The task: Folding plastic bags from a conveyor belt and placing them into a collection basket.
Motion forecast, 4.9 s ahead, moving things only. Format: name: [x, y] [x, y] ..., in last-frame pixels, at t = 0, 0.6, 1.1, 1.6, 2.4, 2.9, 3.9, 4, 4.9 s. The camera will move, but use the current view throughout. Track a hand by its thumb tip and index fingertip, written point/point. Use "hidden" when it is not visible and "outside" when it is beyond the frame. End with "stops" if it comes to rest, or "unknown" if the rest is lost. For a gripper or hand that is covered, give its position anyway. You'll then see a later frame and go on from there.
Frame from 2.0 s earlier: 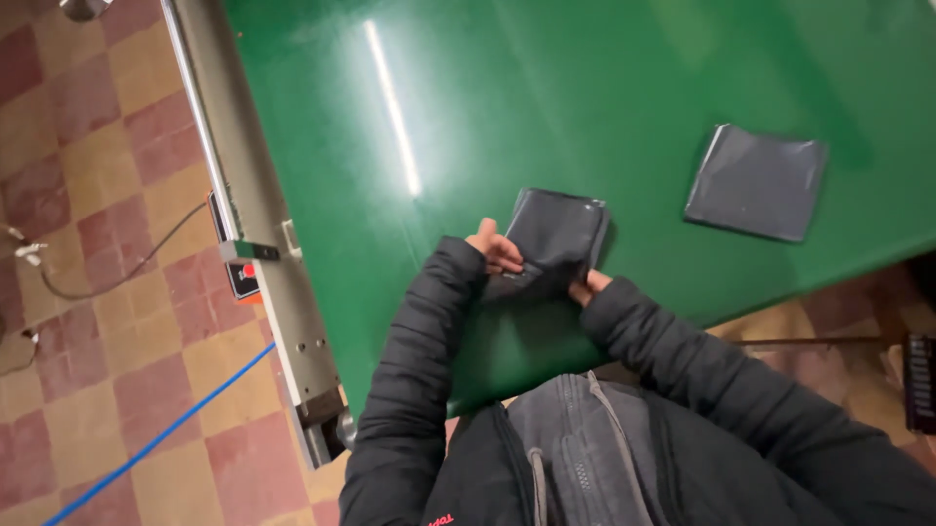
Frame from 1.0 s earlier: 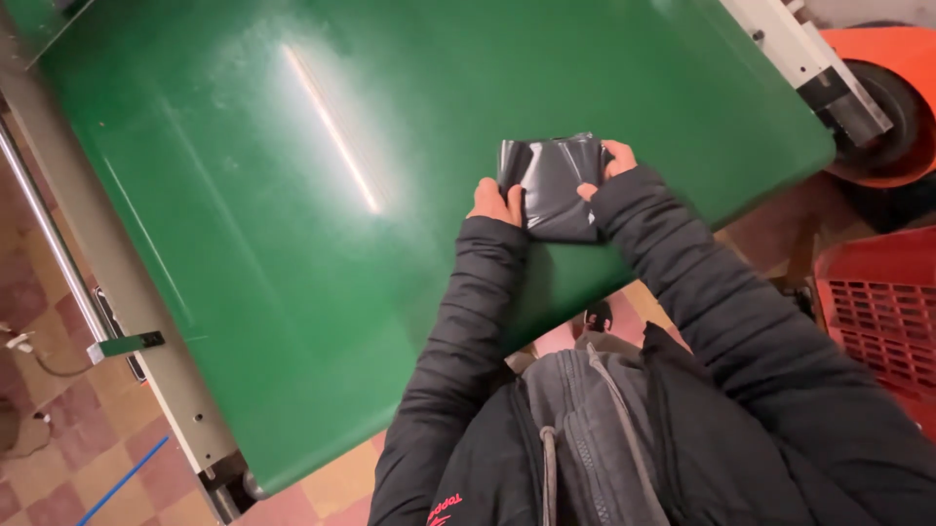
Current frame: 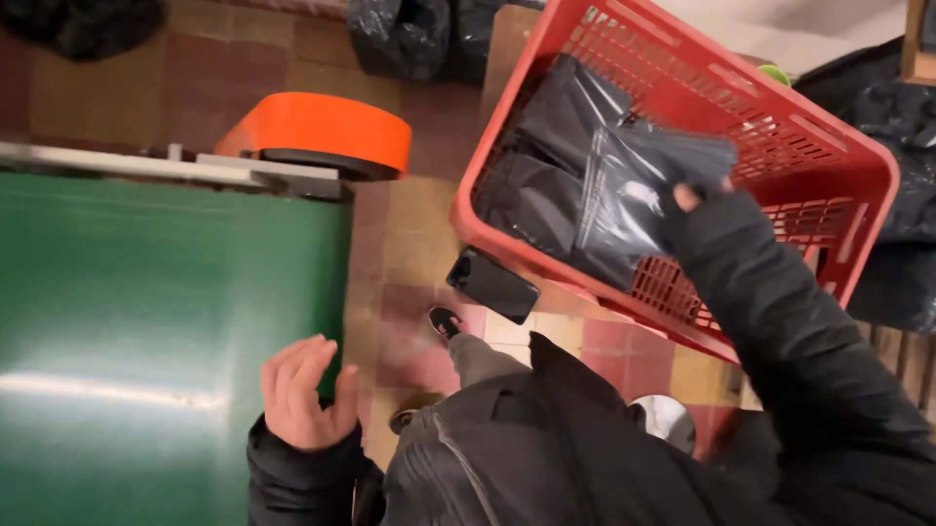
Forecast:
dark grey plastic bag: [643, 197] [589, 255] hidden hidden hidden hidden hidden hidden hidden
dark grey plastic bag: [643, 197] [590, 256] hidden hidden hidden hidden hidden hidden hidden
dark grey plastic bag: hidden hidden outside outside [65, 437] [70, 418] [61, 461] [67, 508] [119, 428]
left hand: [347, 361]/[327, 349] [359, 382]/[351, 371] [361, 403]/[359, 395] [317, 481]/[279, 475] [295, 422]/[234, 423] [284, 403]/[231, 414] [285, 443]/[269, 441] [299, 488]/[288, 477] [138, 408]/[145, 395]
right hand: [520, 256]/[507, 255] [624, 256]/[643, 248] [483, 248]/[462, 232] [355, 287]/[345, 268] [254, 257]/[242, 224] [259, 260]/[256, 229] [280, 278]/[229, 229] [315, 278]/[277, 259] [130, 310]/[115, 304]

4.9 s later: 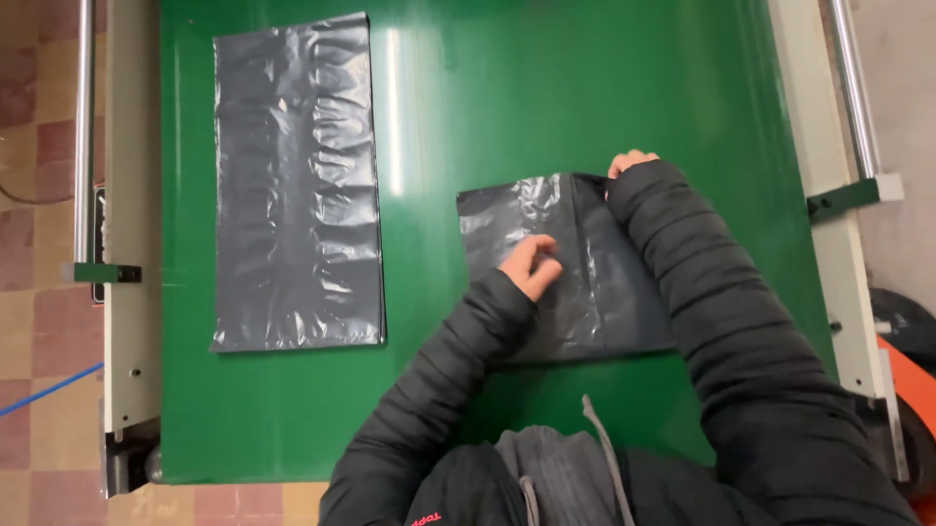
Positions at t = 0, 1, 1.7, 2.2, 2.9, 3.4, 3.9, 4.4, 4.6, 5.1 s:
dark grey plastic bag: [570, 270] [607, 370] [538, 430] hidden hidden [492, 376] stops
dark grey plastic bag: [297, 184] [297, 184] [297, 184] [297, 184] [297, 184] [355, 197] [417, 240] [423, 239] [415, 234] [446, 273]
left hand: [549, 245]/[548, 237] [564, 365]/[563, 365] [501, 378]/[492, 351] [305, 302]/[268, 283] [325, 296]/[296, 281] [361, 353]/[349, 341] [348, 246]/[349, 240] [353, 175]/[338, 156] [388, 213]/[395, 208] [261, 273]/[236, 260]
right hand: [608, 189]/[616, 178] [578, 387]/[561, 360] [596, 401]/[590, 372] unknown

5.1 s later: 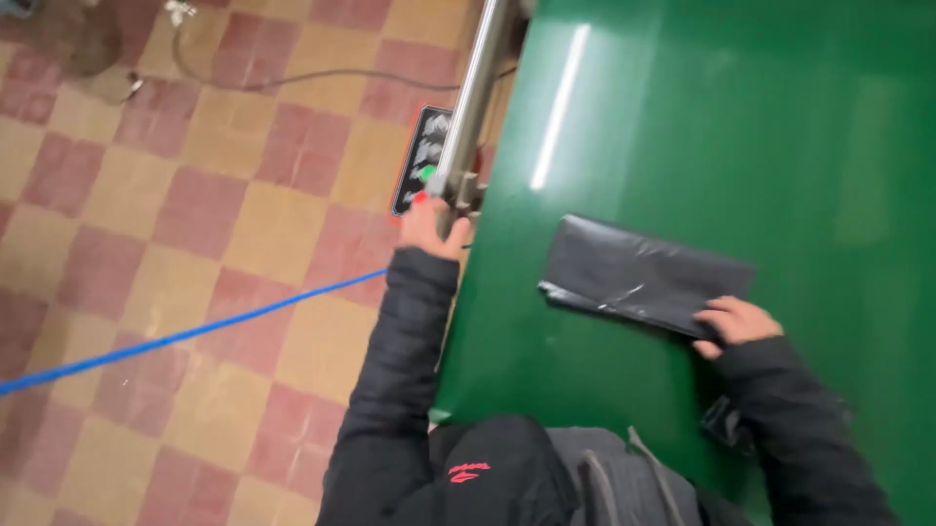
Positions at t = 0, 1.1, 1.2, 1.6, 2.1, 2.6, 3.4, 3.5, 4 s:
dark grey plastic bag: [734, 424] [728, 388] [722, 404] [780, 439] [880, 445] [923, 419] outside outside outside
dark grey plastic bag: [643, 275] [639, 270] [632, 285] [644, 340] [718, 397] [680, 370] outside stops
left hand: [467, 229]/[448, 210] [610, 246]/[611, 232] [608, 257]/[608, 244] [607, 310]/[625, 290] [655, 355]/[665, 341] [632, 342]/[627, 315] outside outside outside/[912, 523]
right hand: [707, 346]/[709, 318] [721, 380]/[752, 355] [721, 391]/[750, 367] [785, 443]/[796, 422] [855, 436]/[869, 404] [862, 390]/[868, 361] outside outside outside

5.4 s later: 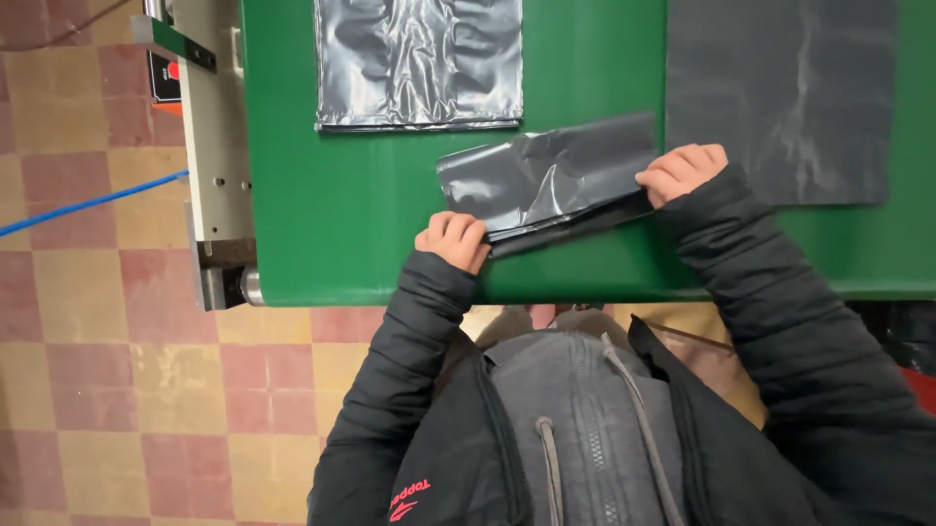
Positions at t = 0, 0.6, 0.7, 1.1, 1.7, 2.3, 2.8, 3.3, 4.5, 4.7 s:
dark grey plastic bag: [550, 183] [558, 199] [556, 199] [565, 191] [612, 195] [541, 171] stops
dark grey plastic bag: [780, 88] [780, 88] [780, 88] [780, 88] [780, 88] outside outside [785, 36] [819, 63] [800, 103]
left hand: [486, 248]/[481, 226] [499, 281]/[501, 273] [506, 283]/[506, 276] [493, 277]/[490, 264] [554, 188]/[544, 179] [712, 206]/[709, 154] [686, 192]/[687, 179] outside [695, 163]/[694, 136] [718, 183]/[714, 174]
right hand: [651, 191]/[641, 184] [532, 276]/[517, 233] [526, 281]/[513, 237] [516, 270]/[512, 222] [609, 228]/[609, 217] [818, 160]/[837, 150] outside outside [770, 141]/[763, 117] [721, 199]/[708, 169]

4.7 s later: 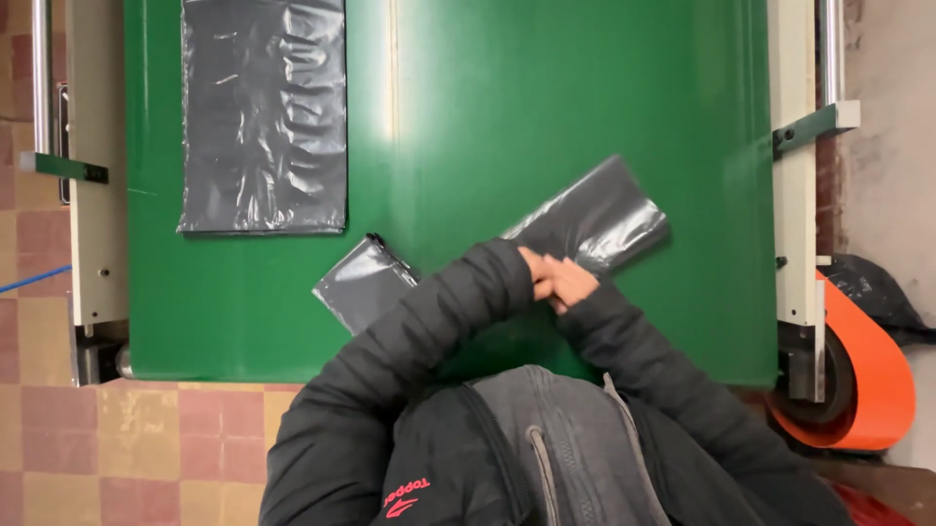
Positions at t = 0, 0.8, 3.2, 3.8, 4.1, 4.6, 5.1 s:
dark grey plastic bag: [582, 231] [642, 251] hidden hidden hidden hidden hidden
stack of dark grey plastic bags: [265, 110] [265, 110] [265, 110] [319, 58] [322, 77] [370, 174] [376, 189]
left hand: [548, 286]/[548, 276] [579, 258]/[574, 247] [324, 269]/[315, 256] [269, 204]/[252, 177] [272, 225]/[262, 210] [353, 307]/[353, 287] [359, 292]/[350, 275]
right hand: [555, 299]/[541, 273] [653, 274]/[660, 257] unknown

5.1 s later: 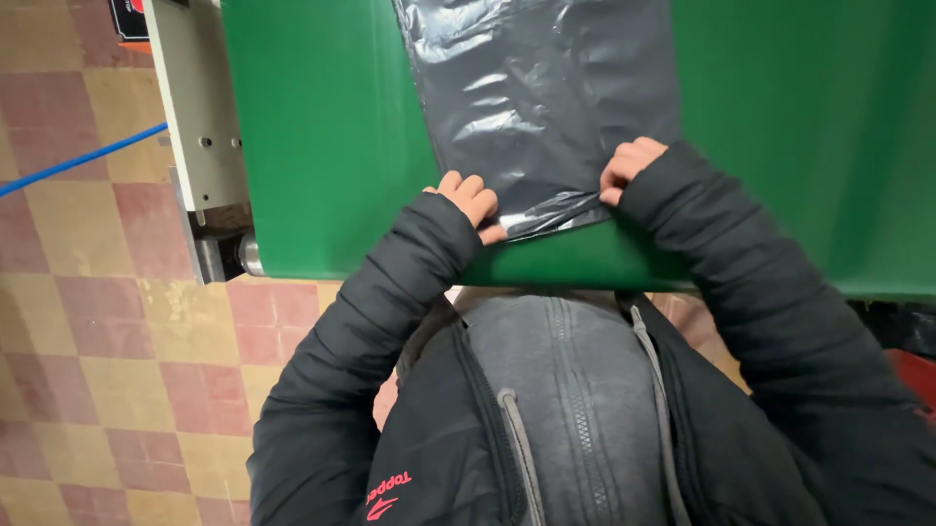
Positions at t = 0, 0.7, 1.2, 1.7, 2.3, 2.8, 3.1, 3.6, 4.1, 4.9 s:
stack of dark grey plastic bags: [544, 102] outside stops
dark grey plastic bag: hidden [561, 117] [637, 30] [896, 11] [824, 11] outside outside outside [886, 55] [778, 15]
left hand: [496, 231]/[486, 211] [514, 161]/[505, 153] [513, 18]/outside unknown
right hand: [606, 196]/[610, 190] [539, 171]/[539, 153] [753, 59]/[749, 17] outside [914, 191]/outside [927, 203]/[923, 197] [912, 163]/[902, 160] [930, 176]/outside [896, 204]/[922, 225] [790, 145]/[817, 111]

